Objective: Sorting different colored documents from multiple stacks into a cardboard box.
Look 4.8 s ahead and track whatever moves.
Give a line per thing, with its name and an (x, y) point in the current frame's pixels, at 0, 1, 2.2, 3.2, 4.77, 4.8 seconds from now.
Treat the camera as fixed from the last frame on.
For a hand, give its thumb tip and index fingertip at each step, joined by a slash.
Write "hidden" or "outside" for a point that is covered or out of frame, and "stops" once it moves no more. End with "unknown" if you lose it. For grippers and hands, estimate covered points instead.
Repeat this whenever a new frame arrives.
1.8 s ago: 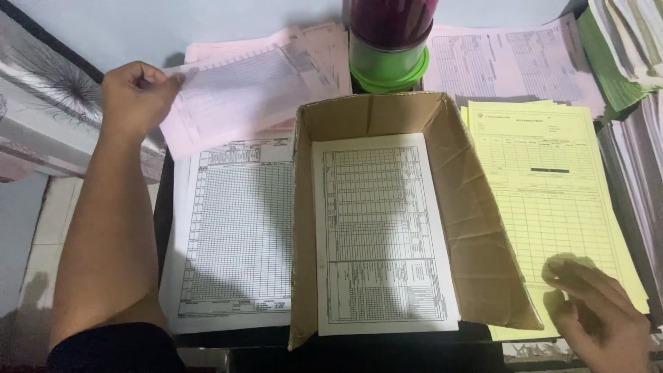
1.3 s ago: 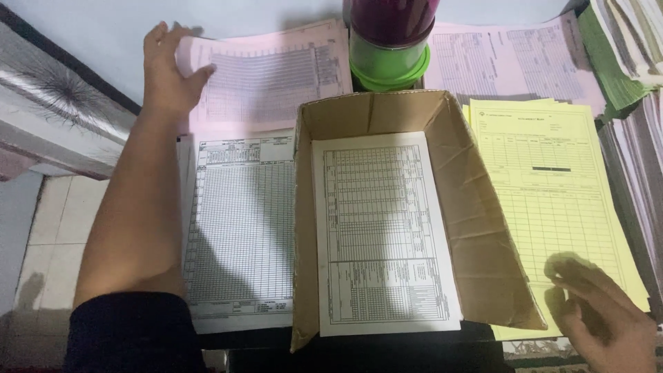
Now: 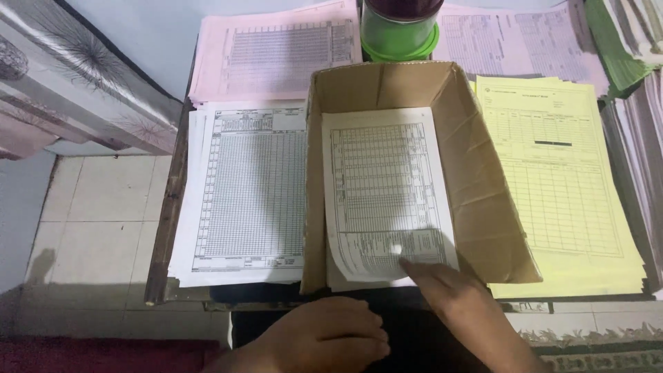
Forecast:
white sheet with dense tables: (387, 195) (383, 193) (376, 202) (231, 166) (237, 188) (237, 188)
yellow form with black logo: hidden hidden (411, 281) (382, 199) (378, 213) (379, 215)
left hand: (373, 364)/(385, 348) (377, 275)/(374, 283) (366, 290)/(377, 269) (228, 271)/(221, 260) (329, 238)/(329, 201) (342, 227)/(339, 197)
right hand: (428, 298)/(403, 261) (411, 296)/(417, 294) (397, 293)/(398, 285) (400, 273)/(399, 274) (423, 296)/(414, 296) (422, 298)/(415, 299)

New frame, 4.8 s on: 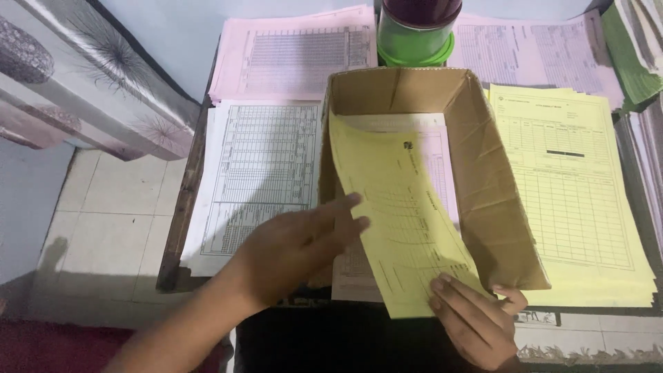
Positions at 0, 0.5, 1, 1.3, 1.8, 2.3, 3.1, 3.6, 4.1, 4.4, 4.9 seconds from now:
yellow form with black logo: (399, 216) (406, 245) (593, 177) (611, 175) (574, 183) (568, 186) stops
pale pink grid sheet: (435, 171) (435, 171) (435, 171) (435, 171) (405, 200) (411, 223) (431, 276) (573, 27) outside (544, 28) (547, 31)
left hand: (361, 226)/(359, 196) (358, 284)/(370, 262) (411, 295)/(434, 270) (400, 307)/(417, 286) (401, 281)/(408, 271) (403, 307)/(412, 300) (371, 364)/(372, 357) (403, 308)/(409, 302) (410, 293)/(412, 285) stops
right hand: (441, 303)/(433, 304) (479, 342)/(479, 336) outside (653, 259)/(644, 271) (589, 279)/(584, 255) (493, 305)/(499, 269) (510, 290)/(502, 258) (648, 61)/(643, 39) (577, 51)/(581, 44) (544, 70)/(546, 60) (540, 63)/(546, 72)

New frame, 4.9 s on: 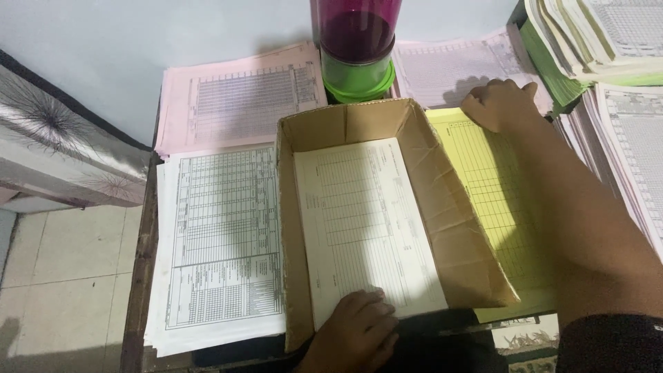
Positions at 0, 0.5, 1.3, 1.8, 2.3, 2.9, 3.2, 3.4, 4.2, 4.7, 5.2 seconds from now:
white lined form: (367, 228) (367, 228) (364, 232) (370, 240) (367, 232) (359, 267) (223, 237) (194, 212) (221, 238) (217, 246) (217, 246)
yellow lined form: hidden hidden hidden hidden (378, 263) (378, 263) (378, 263) (378, 263) (368, 252) (381, 282) (520, 213)
left hand: (394, 334)/(394, 321) (395, 332)/(394, 319) (386, 330)/(390, 313) (391, 332)/(388, 325) (380, 324)/(381, 306) outside outside outside/(182, 368) (212, 360)/(218, 338) (241, 360)/(227, 335) outside
right hand: (466, 97)/(472, 102) (414, 90)/(416, 84) (486, 124)/(461, 95) outside/(480, 349) outside outside outside (415, 370)/(402, 359) (403, 339)/(385, 322) (435, 366)/(419, 341) (599, 302)/(594, 305)

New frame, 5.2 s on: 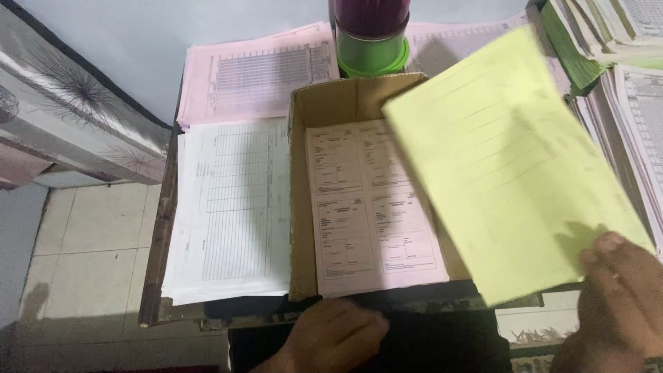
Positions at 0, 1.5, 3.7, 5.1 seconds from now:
yellow lined form: (518, 166) (527, 179) stops
pink four-panel form: (371, 205) (378, 215) (258, 76) (258, 76)
white two-part receipt form: hidden (324, 164) (324, 164) (382, 203)
left hand: (382, 329)/(374, 331) (343, 307)/(346, 300) unknown
right hand: (591, 250)/(586, 254) (424, 216)/(394, 198) (231, 52)/(247, 55) (403, 298)/(397, 292)

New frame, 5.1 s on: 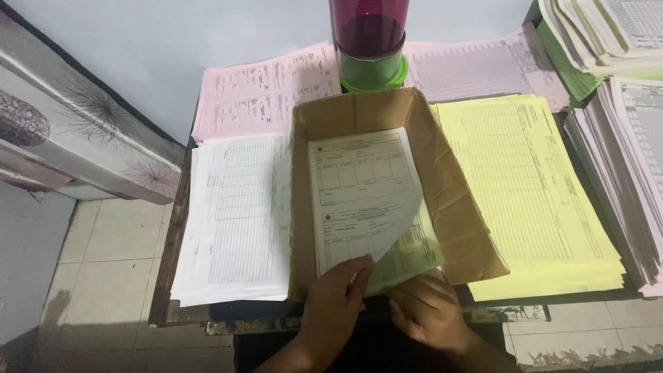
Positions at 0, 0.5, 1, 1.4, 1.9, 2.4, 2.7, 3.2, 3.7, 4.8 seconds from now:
white two-part receipt form: (365, 202) (326, 203) (170, 202) (227, 203) (220, 202) stops
stained yellow-green table sheet: (412, 254) (412, 254) (364, 208) (367, 209) (372, 213) (460, 174) (525, 143) (540, 147) (508, 178) (474, 210)
pale pink four-panel form: hidden hidden hidden hidden hidden (334, 203) (334, 203) (338, 196) (332, 196) (311, 192)
left hand: (368, 274)/(373, 264) (334, 319)/(345, 293) (219, 289)/(217, 279) (242, 290)/(244, 275) (266, 293)/(263, 272) (358, 331)/(355, 323) (371, 282)/(376, 264) (363, 288)/(371, 281) (355, 287)/(365, 274) (354, 309)/(353, 299)
right hand: (393, 298)/(387, 293) (393, 298)/(389, 294) (392, 289)/(384, 280) (397, 286)/(385, 272) (413, 283)/(406, 271) (529, 239)/(525, 229) (590, 247)/(582, 233) (590, 257)/(582, 243) (566, 262)/(559, 255) (435, 257)/(432, 230)

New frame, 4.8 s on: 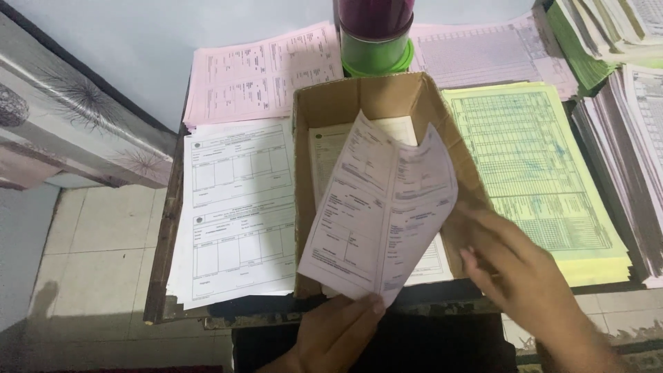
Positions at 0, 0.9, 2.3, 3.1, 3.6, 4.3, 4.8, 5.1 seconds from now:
pale pink four-panel form: (381, 207) (501, 38) (493, 72) (495, 75) (502, 78) (499, 72) (496, 59) (496, 59)
white form with two tables: (329, 155) (329, 155) (329, 155) (329, 155) (329, 155) (329, 155) (376, 216) (376, 208)
left hand: (377, 315)/(379, 306) (409, 300)/(404, 297) (403, 328)/(401, 324) (403, 332)/(402, 328) (404, 342)/(401, 338) (404, 336)/(411, 324) (393, 307)/(395, 292) (389, 294)/(387, 288)
right hand: (463, 258)/(461, 230) (559, 63)/(554, 60) (489, 103)/(495, 102) (459, 100)/(460, 94) (424, 87)/(421, 80) (483, 86)/(485, 92) (519, 149)/(486, 117) (533, 311)/(489, 273)

